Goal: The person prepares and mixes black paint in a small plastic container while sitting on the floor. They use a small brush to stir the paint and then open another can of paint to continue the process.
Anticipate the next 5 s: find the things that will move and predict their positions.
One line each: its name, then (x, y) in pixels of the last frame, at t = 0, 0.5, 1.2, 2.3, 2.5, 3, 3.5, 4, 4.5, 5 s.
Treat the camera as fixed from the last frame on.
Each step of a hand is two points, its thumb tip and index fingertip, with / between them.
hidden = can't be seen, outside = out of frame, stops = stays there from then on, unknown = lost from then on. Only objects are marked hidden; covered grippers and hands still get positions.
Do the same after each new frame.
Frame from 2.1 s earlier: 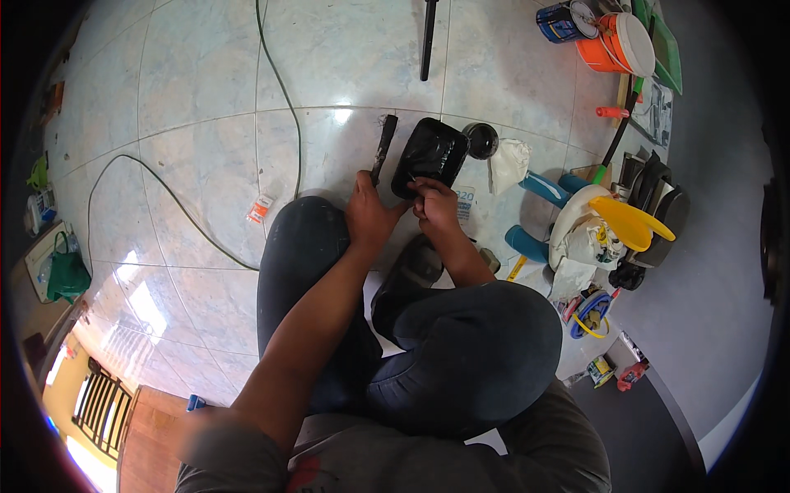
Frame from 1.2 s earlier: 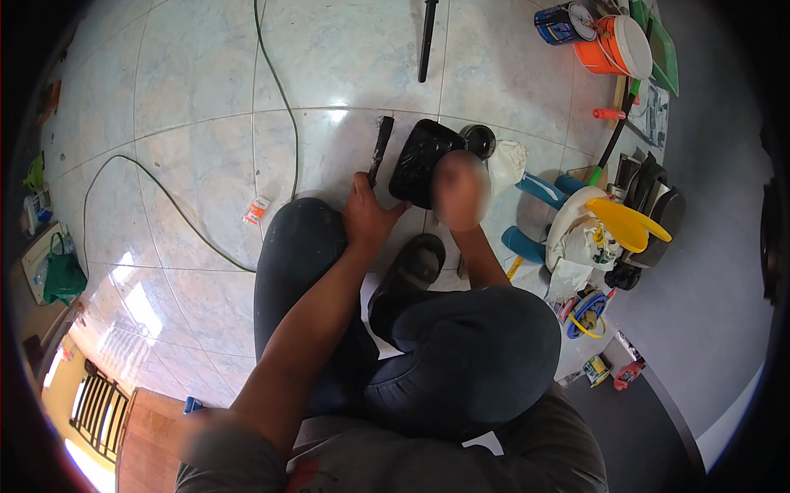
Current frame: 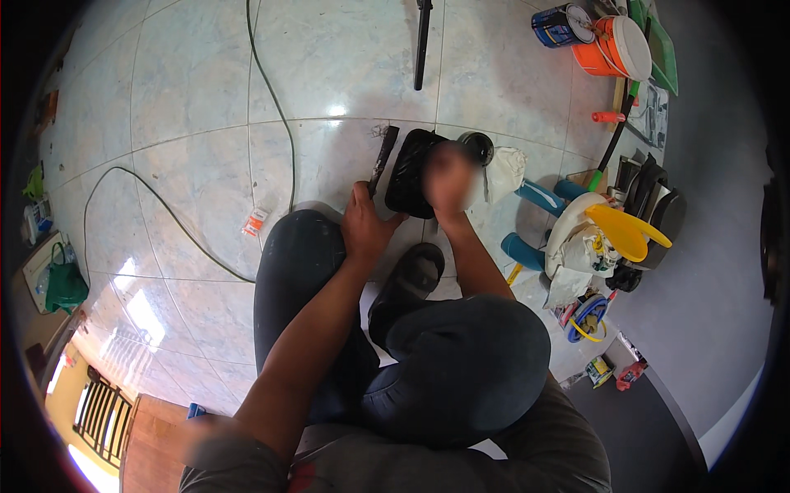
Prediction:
thin small stirring stick: hidden hidden hidden (410, 165) (408, 171) (404, 186) (406, 192) (421, 171) (413, 147) (410, 162)
right hand: (438, 151)/(440, 148) (431, 153)/(435, 148) (426, 150)/(426, 145) (414, 167)/(412, 160) (411, 175)/(409, 169) (406, 195)/(403, 188) (413, 194)/(408, 190) (424, 178)/(420, 173) (419, 150)/(419, 145) (416, 164)/(413, 160)

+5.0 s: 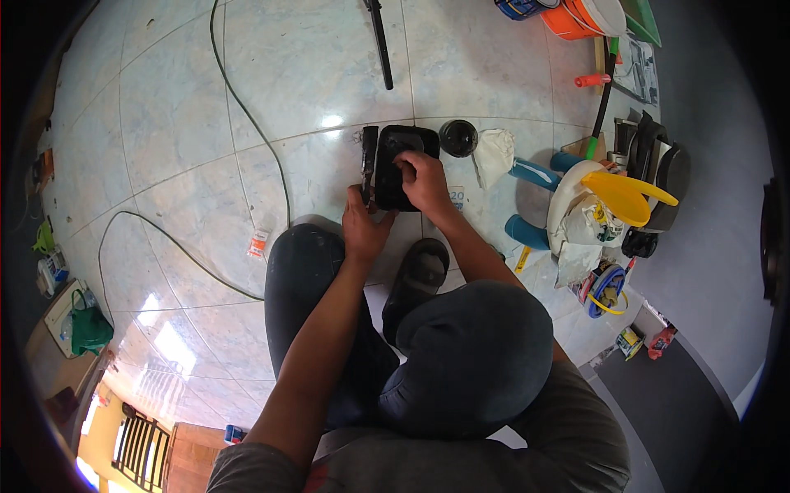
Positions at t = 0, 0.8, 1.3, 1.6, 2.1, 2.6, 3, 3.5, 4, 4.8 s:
thin small stirring stick: (396, 161) (406, 163) (396, 180) (400, 185) (398, 154) (392, 173) (397, 183) (400, 172) (393, 187) (409, 181)
right hand: (403, 163)/(399, 159) (410, 165)/(407, 161) (403, 182)/(398, 178) (407, 183)/(403, 181) (405, 155)/(404, 151) (401, 177)/(395, 170) (405, 187)/(400, 182) (409, 180)/(404, 175) (402, 184)/(394, 181) (413, 181)/(409, 182)

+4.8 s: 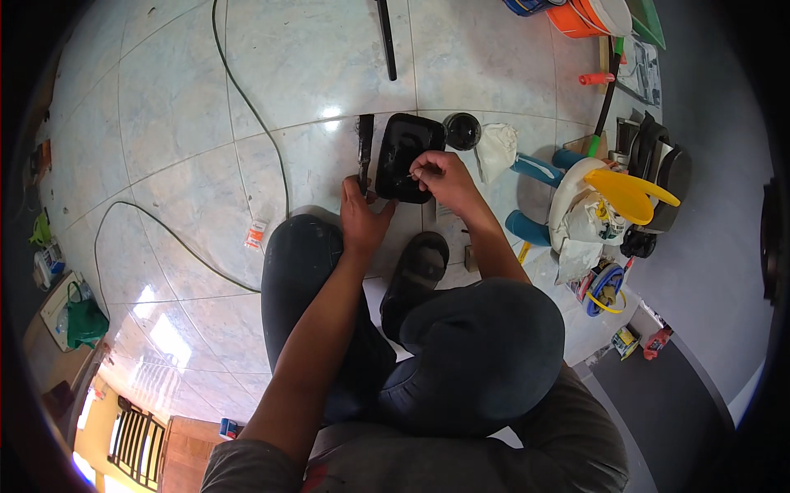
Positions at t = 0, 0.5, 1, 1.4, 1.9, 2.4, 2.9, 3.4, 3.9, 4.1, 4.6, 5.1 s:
black plastic paint tray: (410, 157) (409, 157) (409, 155) (412, 155) (410, 155) (410, 155) (411, 154) (412, 154) (419, 144) (420, 147) stops
flat black-bristled paintbrush: (364, 153) (368, 154) (362, 154) (363, 154) (362, 153) (361, 153) (360, 153) (365, 153) (379, 146) (385, 147) stops
thin small stirring stick: (411, 174) (425, 174) (418, 172) (405, 168) (397, 176) (398, 179) (402, 180) (423, 175) (447, 165) (458, 159) (484, 131) (470, 125)
left hand: (396, 200)/(368, 179) (394, 202)/(361, 176) (388, 202)/(366, 180) (384, 199)/(366, 186) (384, 198)/(368, 186) (384, 199)/(365, 187) (384, 198)/(367, 184) (386, 198)/(368, 185) (397, 188)/(381, 178) (404, 191)/(386, 180) (407, 192)/(391, 181) (407, 190)/(392, 172)
right hand: (416, 174)/(411, 174) (433, 171)/(428, 170) (427, 168)/(423, 169) (411, 170)/(408, 168) (403, 178)/(398, 175) (406, 178)/(399, 176) (410, 181)/(402, 180) (430, 173)/(425, 173) (454, 165)/(450, 162) (468, 160)/(463, 156) (494, 136)/(489, 129) (478, 128)/(472, 123)

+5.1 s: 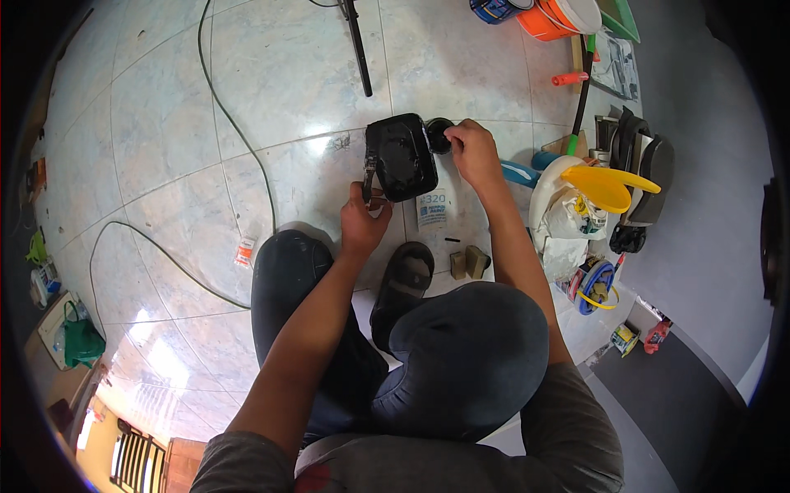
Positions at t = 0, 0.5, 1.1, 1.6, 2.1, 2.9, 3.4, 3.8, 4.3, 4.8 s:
thin small stirring stick: (446, 134) (450, 139) (456, 135) (407, 174) (406, 174) (408, 182) (413, 174) (403, 180) (406, 181) (410, 172)
right hand: (453, 136)/(447, 132) (457, 141)/(452, 136) (461, 137)/(460, 130) (414, 173)/(408, 172) (411, 174)/(407, 172) (415, 179)/(409, 177) (419, 172)/(414, 171) (412, 177)/(406, 177) (414, 176)/(406, 175) (416, 172)/(409, 170)

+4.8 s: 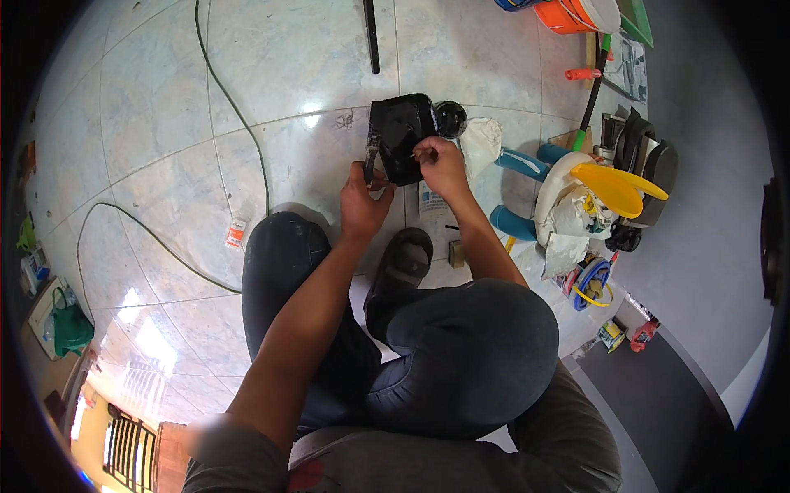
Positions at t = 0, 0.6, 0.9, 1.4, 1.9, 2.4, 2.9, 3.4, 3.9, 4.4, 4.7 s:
thin small stirring stick: (413, 155) (405, 163) (410, 166) (417, 158) (469, 121) (470, 126) (405, 152) (404, 159) (403, 160) (400, 146) (399, 157)
right hand: (419, 155)/(413, 153) (416, 161)/(408, 158) (419, 163)/(410, 160) (420, 160)/(416, 157) (476, 123)/(474, 119) (480, 128)/(478, 125) (409, 156)/(406, 152) (412, 162)/(406, 159) (410, 163)/(404, 158) (407, 150)/(402, 144) (408, 161)/(402, 157)

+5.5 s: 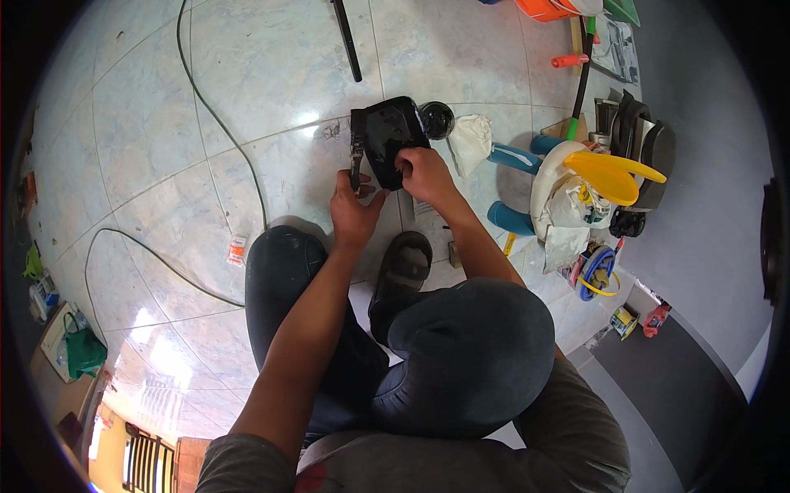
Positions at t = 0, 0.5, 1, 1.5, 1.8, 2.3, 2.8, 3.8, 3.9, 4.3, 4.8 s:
right hand: (405, 168)/(401, 167) (411, 170)/(410, 169) (408, 170)/(406, 168) (403, 167)/(397, 163) (402, 158)/(398, 157) (405, 152)/(398, 147) (407, 163)/(407, 162) (402, 161)/(398, 159) (405, 156)/(401, 152) (397, 164)/(390, 161) (406, 165)/(402, 160)

